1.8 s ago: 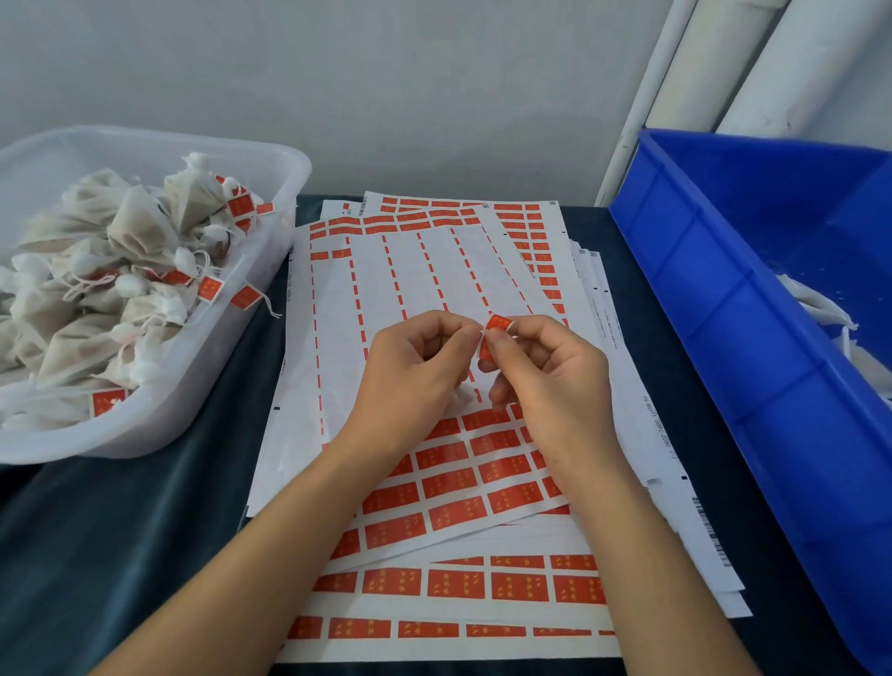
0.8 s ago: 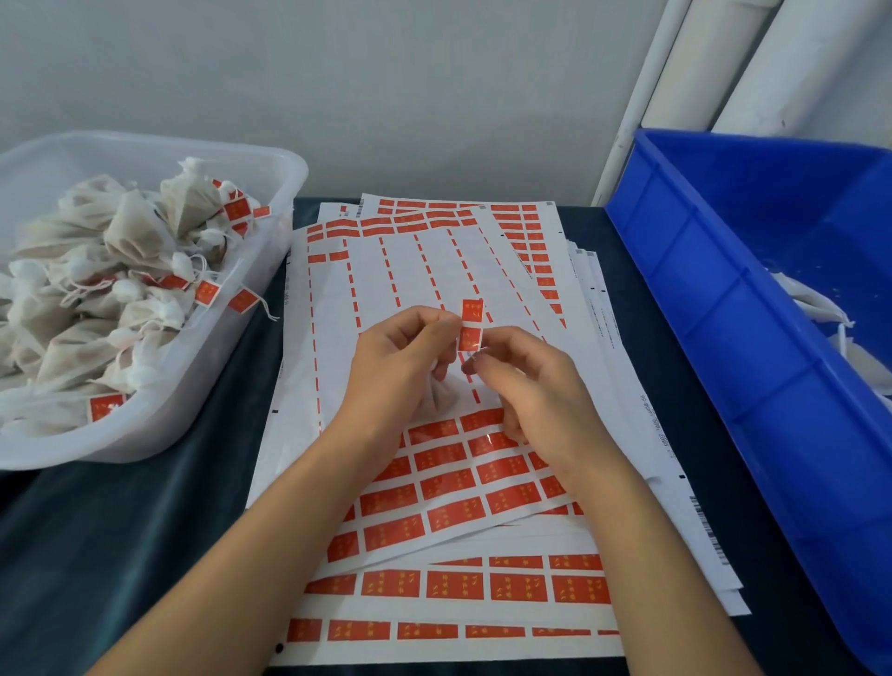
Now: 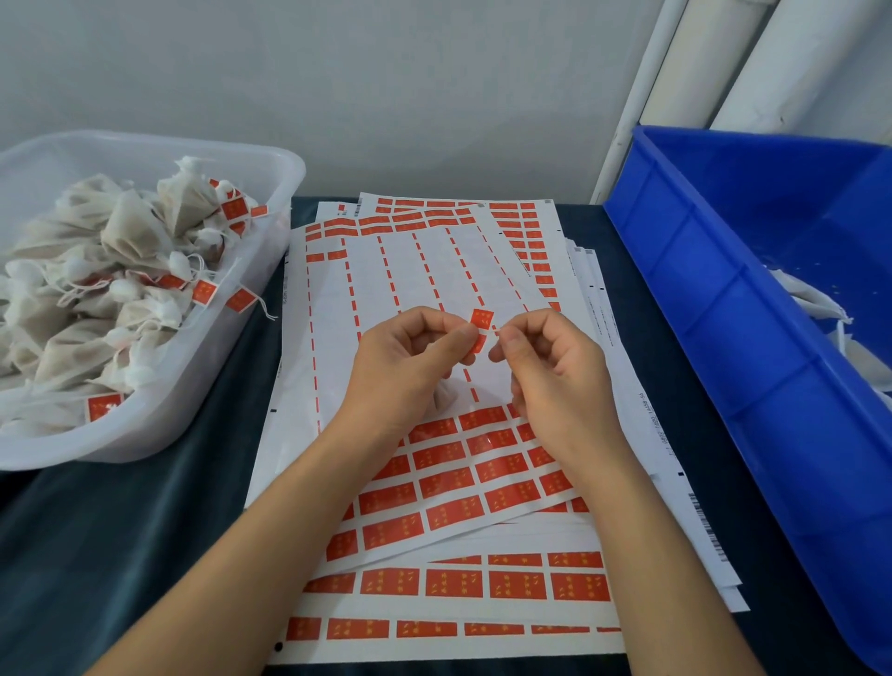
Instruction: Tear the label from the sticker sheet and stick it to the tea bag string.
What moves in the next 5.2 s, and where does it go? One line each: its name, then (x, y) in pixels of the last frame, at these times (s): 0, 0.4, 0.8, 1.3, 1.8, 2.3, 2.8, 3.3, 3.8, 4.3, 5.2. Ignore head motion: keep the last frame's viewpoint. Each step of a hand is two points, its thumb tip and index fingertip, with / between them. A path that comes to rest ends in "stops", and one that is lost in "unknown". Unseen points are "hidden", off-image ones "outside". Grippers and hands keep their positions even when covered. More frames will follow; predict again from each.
red label sticker: (479, 328) (473, 322) (476, 324) (490, 331) (488, 344) (489, 346) (480, 347) (482, 350) (485, 347) (492, 341) (486, 358)
white drawstring tea bag: (442, 394) (444, 394) (444, 395) (447, 381) (435, 362) (436, 363) (436, 364) (438, 364) (440, 367) (451, 377) (448, 386)
left hand: (468, 322)/(473, 330) (460, 316)/(470, 326) (464, 318)/(473, 327) (475, 326)/(481, 329) (470, 331)/(475, 342) (469, 332)/(475, 346) (471, 334)/(476, 345) (473, 338)/(476, 356) (478, 343)/(478, 351) (496, 359)/(495, 345) (483, 343)/(485, 343)
right hand: (507, 327)/(500, 331) (500, 330)/(493, 334) (511, 320)/(499, 316) (496, 332)/(491, 335) (494, 337)/(491, 339) (493, 342)/(493, 339) (503, 339)/(488, 341) (505, 336)/(492, 346) (495, 343)/(493, 352) (499, 344)/(493, 348) (497, 336)/(500, 335)

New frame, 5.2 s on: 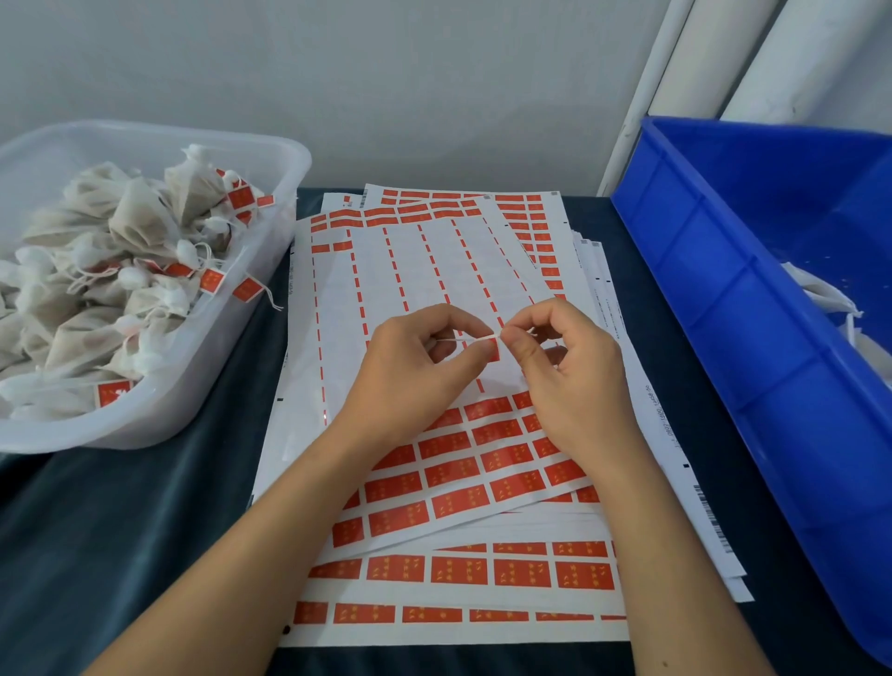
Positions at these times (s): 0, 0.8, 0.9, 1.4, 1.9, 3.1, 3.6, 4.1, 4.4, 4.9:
red label sticker: (492, 348) (488, 349) (490, 350) (493, 353) (495, 354) (489, 349) (495, 360) (497, 360) (497, 364) (493, 367)
white drawstring tea bag: (454, 376) (453, 383) (453, 383) (457, 390) stops
left hand: (490, 334)/(491, 334) (488, 335)/(490, 337) (489, 333)/(492, 339) (492, 336)/(498, 345) (493, 339)/(498, 346) (479, 331)/(485, 346) (493, 337)/(495, 352) stops
right hand: (503, 327)/(507, 326) (499, 328)/(503, 334) (501, 326)/(504, 333) (506, 329)/(505, 337) (510, 330)/(505, 338) (493, 349)/(502, 319) (501, 338)/(494, 341) (506, 335)/(492, 353) (502, 337)/(492, 354) (498, 341)/(490, 354)

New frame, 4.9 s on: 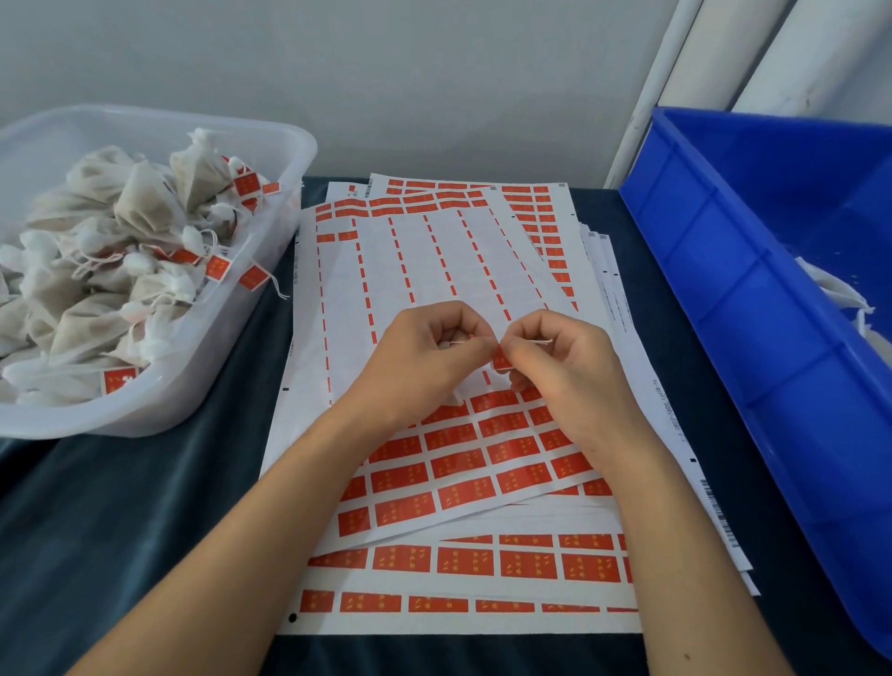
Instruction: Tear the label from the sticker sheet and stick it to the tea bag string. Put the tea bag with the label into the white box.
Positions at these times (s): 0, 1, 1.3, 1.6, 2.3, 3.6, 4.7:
red label sticker: (500, 358) (498, 353) (500, 334) (499, 336) (498, 343) (479, 333) hidden
white drawstring tea bag: (467, 386) (464, 387) (466, 386) (465, 385) (463, 382) (439, 346) (215, 183)
left hand: (492, 332)/(498, 348) (488, 329)/(497, 348) (502, 331)/(493, 359) (499, 333)/(493, 360) (486, 323)/(499, 345) (456, 322)/(444, 318) (198, 167)/(191, 153)
right hand: (506, 333)/(498, 346) (503, 332)/(500, 341) (513, 321)/(508, 323) (514, 314)/(504, 322) (510, 328)/(504, 337) (511, 321)/(516, 306) (364, 455)/(346, 404)

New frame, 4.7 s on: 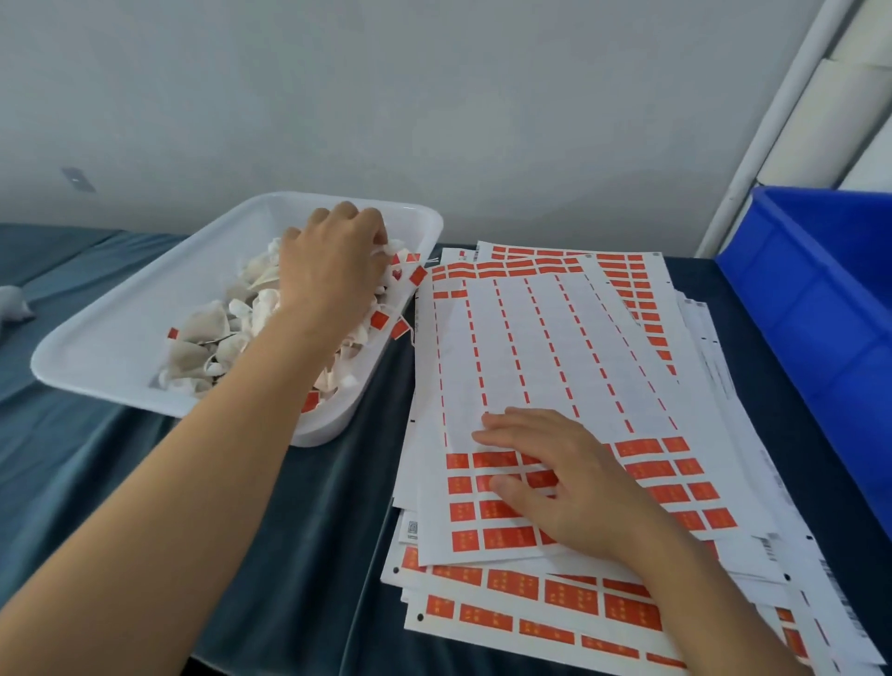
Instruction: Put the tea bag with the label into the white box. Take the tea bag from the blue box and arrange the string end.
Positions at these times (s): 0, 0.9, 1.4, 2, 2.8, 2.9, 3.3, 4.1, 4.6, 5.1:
white drawstring tea bag: (379, 255) (368, 241) stops
white drawstring tea bag: outside outside outside outside (854, 334) (815, 305) (602, 377) (604, 374) (604, 395) (626, 398)
left hand: (371, 244)/(367, 233) (584, 324)/(594, 328) (642, 411)/(640, 406) (653, 428)/(650, 415) (644, 400)/(643, 376) (647, 390)/(633, 345) (603, 356)/(594, 354) (581, 344)/(581, 359) (598, 362)/(607, 369) (613, 363)/(613, 381)
right hand: (485, 483)/(472, 437) (542, 390)/(526, 382) (725, 311)/(713, 331) outside outside (782, 290)/(793, 289) (593, 339)/(591, 338) (616, 343)/(627, 338) (591, 357)/(593, 343) (613, 340)/(614, 320)

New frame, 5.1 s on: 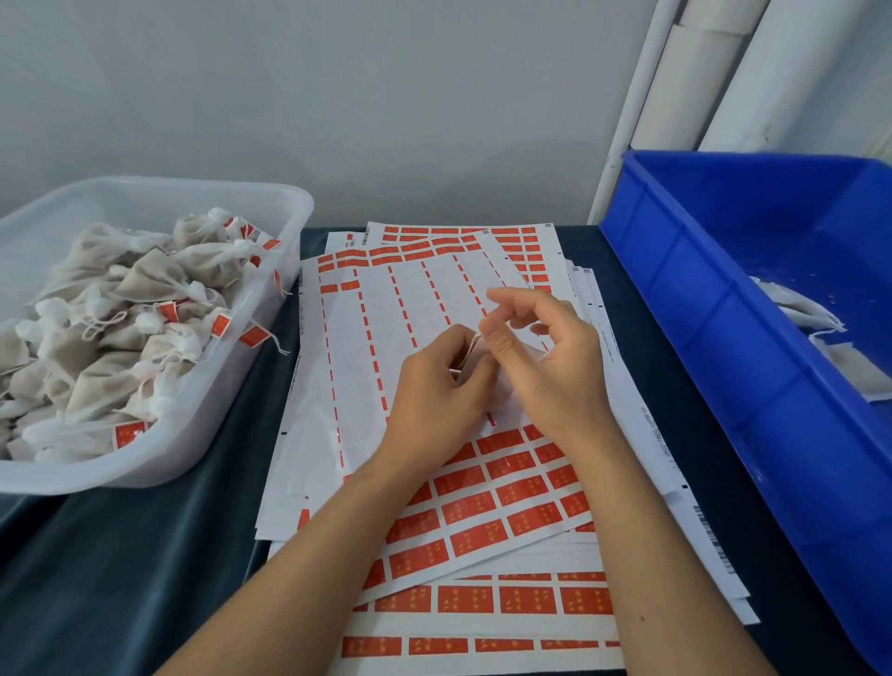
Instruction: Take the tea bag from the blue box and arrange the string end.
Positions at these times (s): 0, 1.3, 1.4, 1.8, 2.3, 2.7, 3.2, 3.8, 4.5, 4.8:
white drawstring tea bag: (491, 381) (526, 385) (527, 385) (512, 381) (511, 372) (502, 365) (511, 369) (519, 380) (481, 347) (483, 370)
left hand: (493, 341)/(495, 360) (526, 363)/(520, 389) (524, 362)/(515, 389) (533, 379)/(510, 389) (516, 370)/(529, 377) (514, 353)/(521, 366) (510, 354)/(526, 377) (534, 380)/(539, 403) (490, 328)/(508, 362) (508, 357)/(517, 383)
right hand: (487, 317)/(488, 296) (623, 289)/(612, 291) (617, 289)/(603, 289) (594, 289)/(582, 291) (599, 289)/(586, 290) (587, 284)/(569, 287) (595, 283)/(583, 283) (606, 285)/(591, 284) (501, 316)/(503, 317) (493, 329)/(492, 326)

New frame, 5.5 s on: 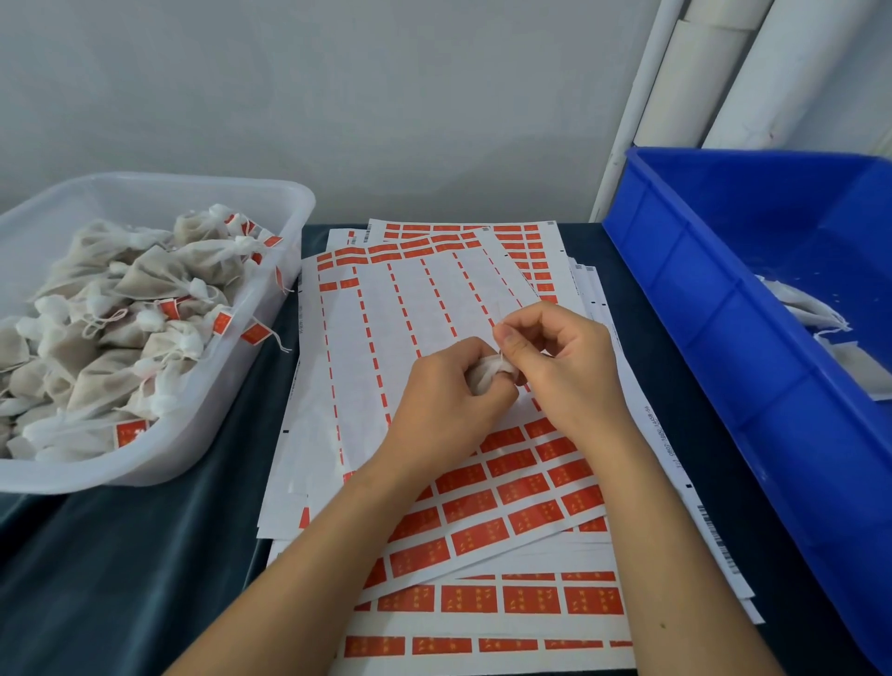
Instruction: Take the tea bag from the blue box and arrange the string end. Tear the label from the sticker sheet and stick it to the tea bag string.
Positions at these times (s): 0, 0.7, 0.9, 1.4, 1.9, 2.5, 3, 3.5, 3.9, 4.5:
white drawstring tea bag: (489, 372) (468, 346) (467, 347) (462, 355) (474, 358) (468, 358) (477, 360) (478, 372) (478, 381) (478, 398)
left hand: (511, 364)/(512, 373) (481, 325)/(484, 331) (477, 330)/(482, 338) (478, 340)/(488, 350) (481, 328)/(504, 358) (471, 330)/(495, 359) (477, 325)/(481, 341) (486, 334)/(506, 347) (485, 347)/(514, 355) (482, 339)/(497, 354)
right hand: (502, 328)/(498, 327) (493, 337)/(482, 342) (496, 332)/(489, 335) (490, 338)/(486, 329) (496, 331)/(496, 319) (490, 345)/(494, 326) (502, 327)/(503, 326) (536, 322)/(541, 314) (543, 323)/(543, 323) (560, 336)/(561, 333)

